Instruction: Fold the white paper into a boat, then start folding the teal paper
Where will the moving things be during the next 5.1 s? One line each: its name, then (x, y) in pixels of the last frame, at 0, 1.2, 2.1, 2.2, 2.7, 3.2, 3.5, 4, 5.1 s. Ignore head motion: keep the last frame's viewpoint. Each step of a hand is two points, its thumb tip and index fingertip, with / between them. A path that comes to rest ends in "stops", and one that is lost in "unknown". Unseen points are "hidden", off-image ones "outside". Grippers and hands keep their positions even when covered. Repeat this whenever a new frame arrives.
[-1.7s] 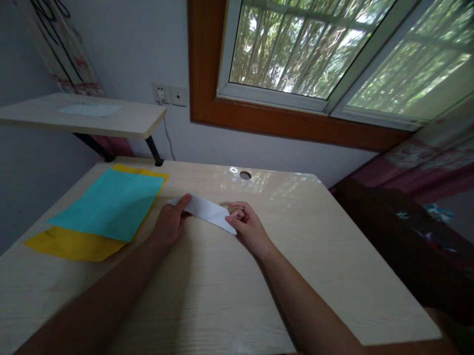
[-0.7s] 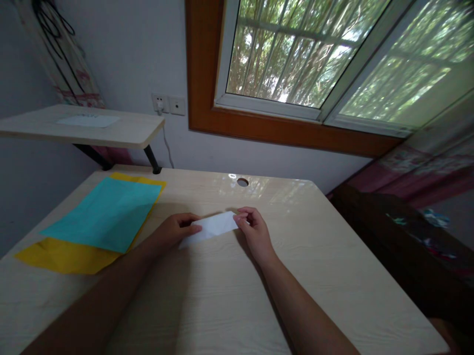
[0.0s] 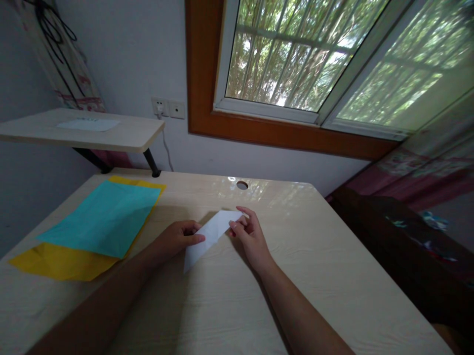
white folded paper boat: (212, 233) (210, 237) (208, 236) (209, 237) (211, 236) (219, 227) (228, 232) (228, 240) (223, 229)
left hand: (206, 238)/(206, 238) (208, 236)/(200, 243) (204, 232)/(197, 241) (205, 233)/(199, 241) (205, 233)/(199, 241) (207, 229)/(200, 236) (215, 238)/(206, 248) (218, 244)/(208, 254) (212, 237)/(206, 243)
right hand: (233, 222)/(237, 209) (226, 225)/(221, 212) (246, 212)/(238, 207) (238, 216)/(231, 221) (241, 215)/(239, 222) (242, 216)/(238, 217) (217, 235)/(216, 235) (234, 222)/(231, 222) (232, 222)/(234, 237)

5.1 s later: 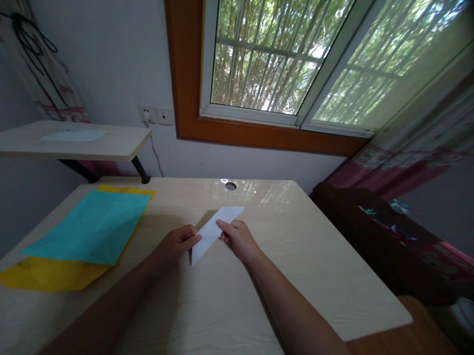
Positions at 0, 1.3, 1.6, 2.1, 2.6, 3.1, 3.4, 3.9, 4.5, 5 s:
white folded paper boat: (212, 229) (226, 214) (223, 213) (214, 210) (208, 209) (206, 215) (203, 218) (198, 219) (198, 217) (202, 227)
left hand: (201, 237)/(197, 244) (197, 229)/(193, 219) (193, 224)/(189, 215) (183, 216)/(178, 209) (176, 214)/(174, 206) (188, 224)/(183, 205) (186, 221)/(187, 211) (180, 214)/(183, 214) (176, 214)/(181, 214) (180, 215)/(184, 211)
right hand: (220, 221)/(222, 235) (236, 210)/(235, 229) (240, 208)/(239, 227) (241, 208)/(238, 217) (235, 210)/(233, 215) (233, 211)/(231, 210) (230, 213)/(227, 214) (231, 214)/(223, 213) (227, 216)/(221, 213) (224, 219)/(223, 225)

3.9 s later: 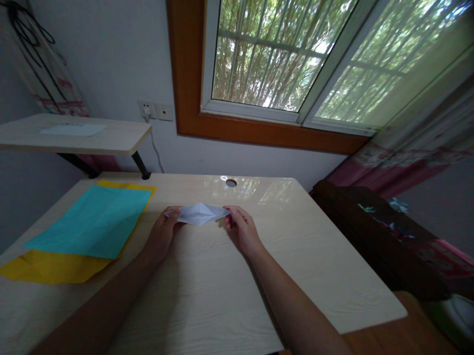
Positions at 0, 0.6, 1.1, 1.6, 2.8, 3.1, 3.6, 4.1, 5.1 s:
white folded paper boat: (199, 214) (199, 212) (203, 223) (207, 224) (201, 223) (201, 224) (204, 219) stops
left hand: (181, 210)/(184, 210) (177, 209)/(182, 209) (181, 210)/(185, 206) (194, 224)/(194, 222) (190, 231)/(197, 226) (193, 232)/(201, 229) (189, 226)/(191, 226) (185, 216)/(173, 211) (175, 209)/(173, 203)
right hand: (232, 209)/(224, 209) (228, 212)/(222, 209) (225, 214)/(224, 221) (225, 213)/(227, 220) (215, 228)/(216, 217) (211, 232)/(207, 228) (218, 222)/(216, 223) (226, 215)/(232, 211) (238, 208)/(236, 203)

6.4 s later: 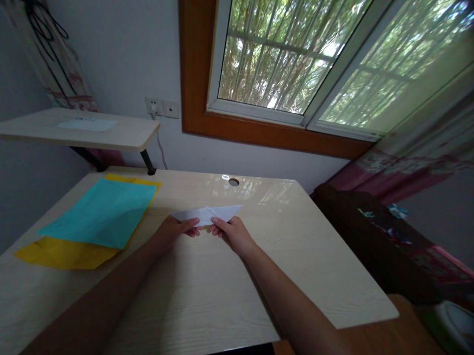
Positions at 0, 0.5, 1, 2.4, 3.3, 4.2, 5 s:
left hand: (199, 220)/(200, 224) (195, 217)/(195, 222) (189, 208)/(188, 215) (191, 212)/(189, 219) (184, 208)/(185, 215) (193, 209)/(193, 206) (195, 209)/(194, 210)
right hand: (213, 219)/(211, 228) (218, 218)/(217, 225) (217, 219)/(214, 227) (224, 215)/(222, 218) (228, 218)/(225, 222) (228, 218)/(230, 224) (229, 216)/(231, 223)

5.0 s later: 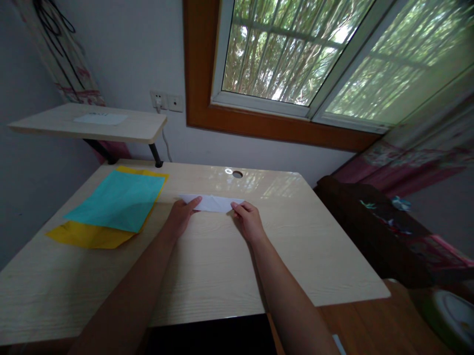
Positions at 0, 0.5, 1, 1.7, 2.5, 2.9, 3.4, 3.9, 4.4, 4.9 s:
left hand: (202, 198)/(201, 199) (187, 190)/(188, 190) (188, 190)/(188, 190) (190, 193)/(189, 191) (195, 195)/(195, 190) (194, 194)/(201, 193) (187, 191)/(196, 196) (196, 195)/(197, 194) (196, 199)/(199, 197) (193, 198)/(195, 197)
right hand: (233, 204)/(234, 211) (235, 203)/(235, 213) (237, 200)/(235, 206) (233, 203)/(231, 205) (238, 198)/(234, 198) (236, 199)/(232, 202) (235, 202)/(233, 205) (236, 203)/(232, 205) (230, 209)/(228, 208) (231, 208)/(228, 210)

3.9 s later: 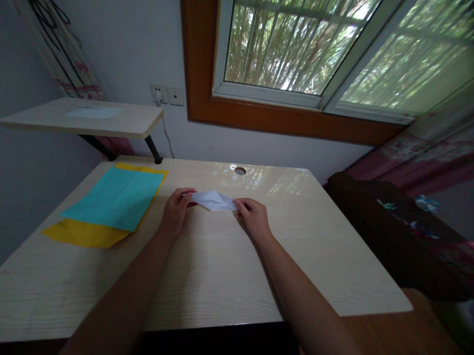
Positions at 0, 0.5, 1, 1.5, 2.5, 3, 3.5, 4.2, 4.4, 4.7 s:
left hand: (193, 193)/(194, 191) (192, 197)/(196, 195) (189, 196)/(192, 196) (188, 195)/(190, 192) (203, 207)/(189, 184) (193, 199)/(190, 185) (188, 190)/(196, 192) (183, 188)/(192, 195) (180, 188)/(192, 195) (178, 187)/(189, 187)
right hand: (236, 202)/(233, 203) (231, 208)/(228, 206) (231, 207)/(229, 209) (233, 205)/(229, 209) (226, 211)/(223, 210) (231, 207)/(228, 206) (235, 202)/(231, 202) (233, 208)/(230, 198) (230, 212)/(226, 210) (236, 209)/(233, 209)

